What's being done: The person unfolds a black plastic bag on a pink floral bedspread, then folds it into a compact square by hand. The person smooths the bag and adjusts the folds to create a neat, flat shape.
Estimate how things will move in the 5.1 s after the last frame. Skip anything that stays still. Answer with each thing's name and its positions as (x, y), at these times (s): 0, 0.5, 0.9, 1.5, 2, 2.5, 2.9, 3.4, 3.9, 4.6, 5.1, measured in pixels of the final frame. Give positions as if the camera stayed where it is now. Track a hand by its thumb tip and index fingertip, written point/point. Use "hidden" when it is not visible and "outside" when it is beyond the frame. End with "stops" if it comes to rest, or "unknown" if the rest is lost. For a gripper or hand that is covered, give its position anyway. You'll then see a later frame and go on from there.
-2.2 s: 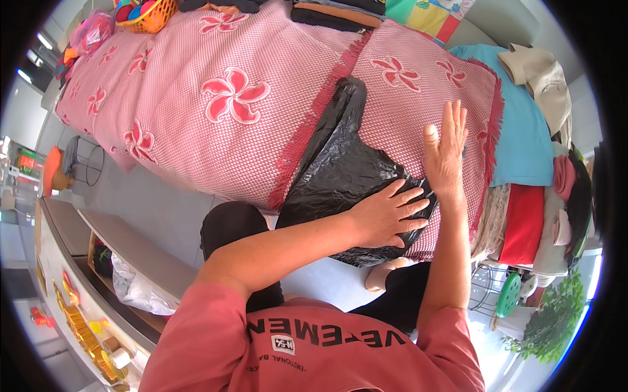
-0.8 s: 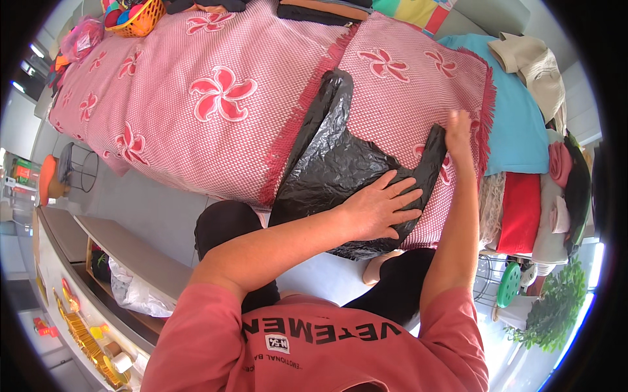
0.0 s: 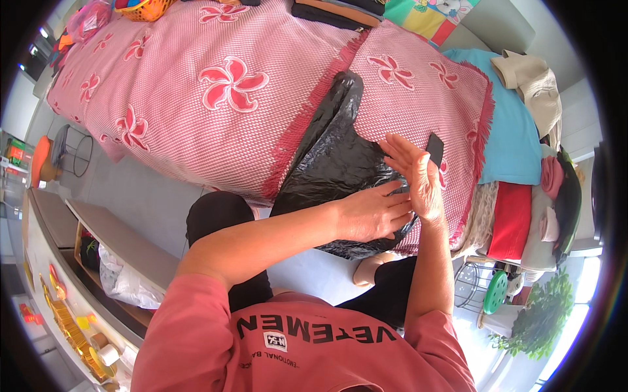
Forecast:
black plastic bag: (336, 169) (321, 181) (315, 178) (317, 182) (320, 184) (321, 184) (320, 182) (326, 192) (357, 192) stops
left hand: (391, 235)/(408, 216) (328, 73)/(323, 78) (350, 85)/(343, 89) (341, 122)/(335, 118) (354, 121)/(354, 86) (351, 124)/(356, 86) (351, 125)/(357, 87) (361, 125)/(358, 88) (377, 141)/(381, 102) (375, 145)/(392, 111) (368, 138)/(377, 96)
right hand: (425, 153)/(394, 136) (319, 201)/(330, 150) (315, 202)/(326, 152) (313, 203)/(325, 151) (314, 203)/(324, 152) (315, 201)/(324, 152) (318, 198)/(323, 152) (334, 181)/(339, 160) (381, 154)/(391, 143) (386, 149)/(388, 144) (395, 139)/(388, 137)

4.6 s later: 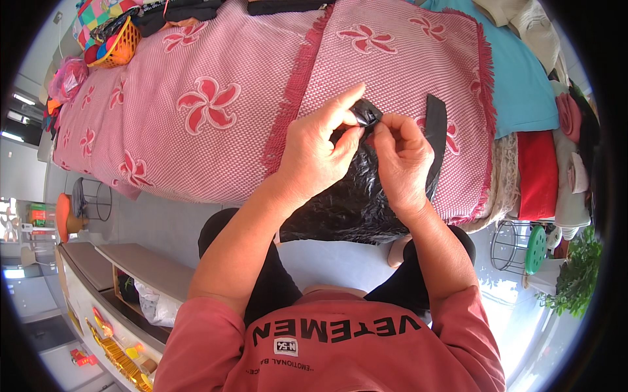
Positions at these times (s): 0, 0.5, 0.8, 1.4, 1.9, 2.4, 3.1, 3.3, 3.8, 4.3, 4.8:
black plastic bag: (357, 184) (354, 184) (357, 184) (359, 185) (355, 186) (334, 185) (330, 183) (330, 182) (330, 182) (331, 184) (338, 177)
left hand: (359, 128)/(364, 85) (348, 123)/(344, 74) (353, 127)/(357, 79) (352, 131)/(366, 90) (363, 123)/(348, 80) (299, 63)/(292, 45) (304, 64)/(301, 73) (292, 62)/(294, 71) (305, 63)/(299, 62) (295, 61)/(297, 49) (302, 60)/(298, 40)
right hand: (376, 127)/(377, 122) (382, 115)/(373, 114) (373, 119)/(377, 107) (378, 121)/(376, 122) (383, 115)/(377, 104) (340, 163)/(348, 141) (339, 171)/(343, 140) (339, 172)/(342, 139) (339, 175)/(340, 136) (339, 175)/(341, 137) (349, 138)/(354, 121)

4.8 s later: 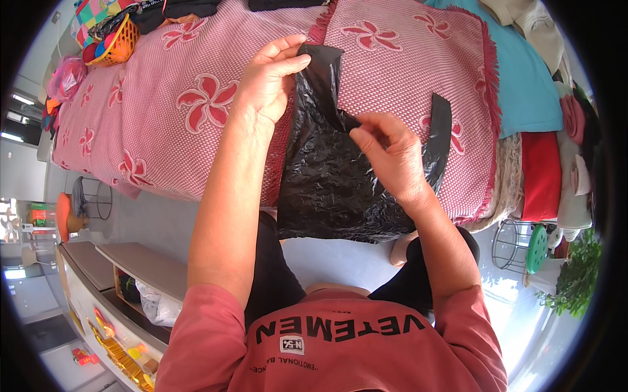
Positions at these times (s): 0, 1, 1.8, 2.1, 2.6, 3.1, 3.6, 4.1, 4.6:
black plastic bag: (343, 176) (351, 176) (350, 176) (351, 174) (352, 173) (359, 174) (354, 172) stops
left hand: (306, 57)/(302, 37) (361, 109)/(361, 74) (343, 109)/(352, 95) (338, 110)/(349, 101) (367, 110)/(336, 87) (340, 150)/(334, 135) (344, 110)/(342, 112) (333, 99)/(337, 101) (328, 90)/(333, 93)
right hand: (355, 137)/(359, 119) (411, 111)/(393, 86) (437, 107)/(414, 89) (432, 106)/(411, 67) (435, 99)/(409, 63) (440, 85)/(415, 48) (400, 94)/(387, 59) (361, 111)/(384, 71) (368, 109)/(388, 77)

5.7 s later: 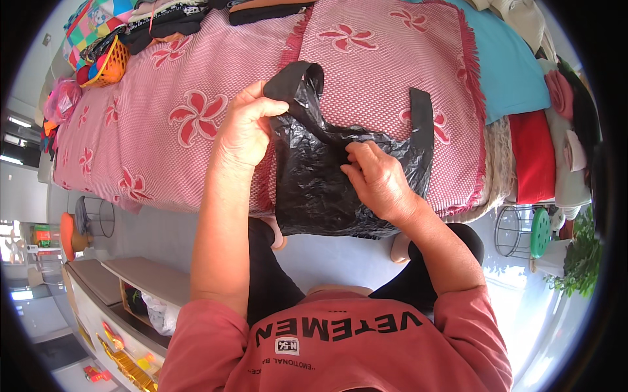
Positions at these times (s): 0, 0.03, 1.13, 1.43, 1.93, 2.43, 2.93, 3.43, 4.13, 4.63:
black plastic bag: (332, 176) (331, 176) (334, 172) (350, 175) (349, 176) (365, 177) stops
left hand: (282, 102)/(292, 85) (280, 102)/(291, 83) (278, 93)/(271, 81) (282, 90)/(275, 77) unknown
right hand: (348, 167)/(350, 149) (348, 169)/(350, 151) (351, 186)/(346, 167) (428, 127)/(440, 120) (419, 129)/(432, 117) (449, 121)/(448, 114) (468, 147)/(468, 123) (474, 141)/(473, 119) (468, 125)/(465, 115) (453, 116)/(445, 112)

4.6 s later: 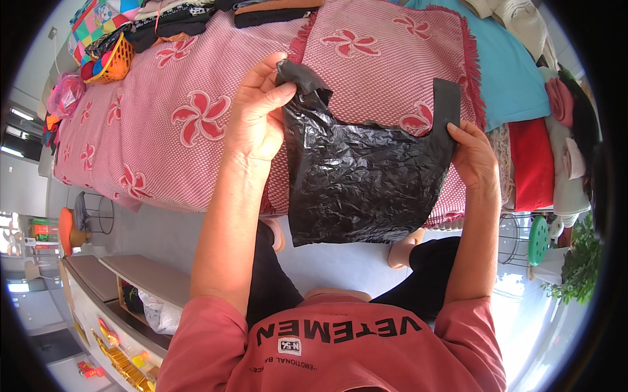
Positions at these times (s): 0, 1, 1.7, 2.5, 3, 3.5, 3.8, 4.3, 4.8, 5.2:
black plastic bag: (363, 176) (376, 172) (396, 159) (397, 160) (396, 159) (395, 159) (396, 160) (397, 159) (397, 162) (402, 163)
left hand: (289, 88)/(280, 57) (338, 130)/(329, 122) (330, 113)/(316, 104) (304, 33)/(323, 50) (307, 23)/(325, 42) (346, 63)/(348, 48) (336, 59)/(337, 49) (342, 95)/(343, 79) (361, 97)/(350, 73) (315, 146)/(293, 136)
right hand: (452, 123)/(445, 118) (444, 107)/(447, 107) (330, 198)/(337, 141) stops

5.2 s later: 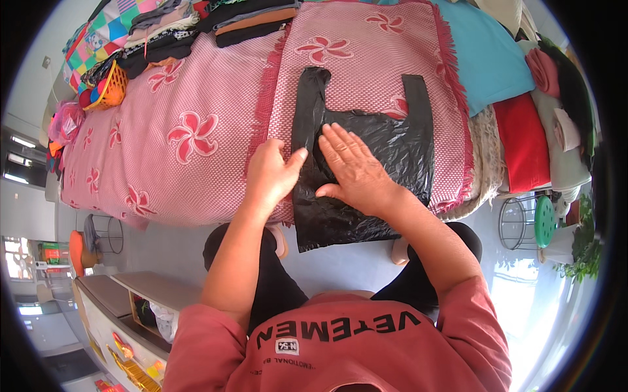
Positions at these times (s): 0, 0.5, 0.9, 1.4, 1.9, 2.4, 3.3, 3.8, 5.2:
black plastic bag: (385, 159) (347, 175) (345, 174) (343, 173) (343, 175) (342, 177) (352, 186) (352, 177) (352, 176)
left hand: (300, 152)/(279, 145) (302, 153)/(291, 155) (307, 151)/(301, 150) (298, 141)/(289, 144) (312, 141)/(305, 144) (293, 135)/(291, 135) (334, 120)/(342, 126) (326, 128)/(324, 130) (350, 135)/(348, 128)
right hand: (318, 191)/(324, 138) (364, 180)/(364, 142) (367, 178)/(366, 137) (368, 168)/(366, 135) (366, 168)/(363, 136) (366, 169)/(364, 136) (355, 123)/(353, 130) (378, 122)/(381, 122) (369, 125)/(367, 113)

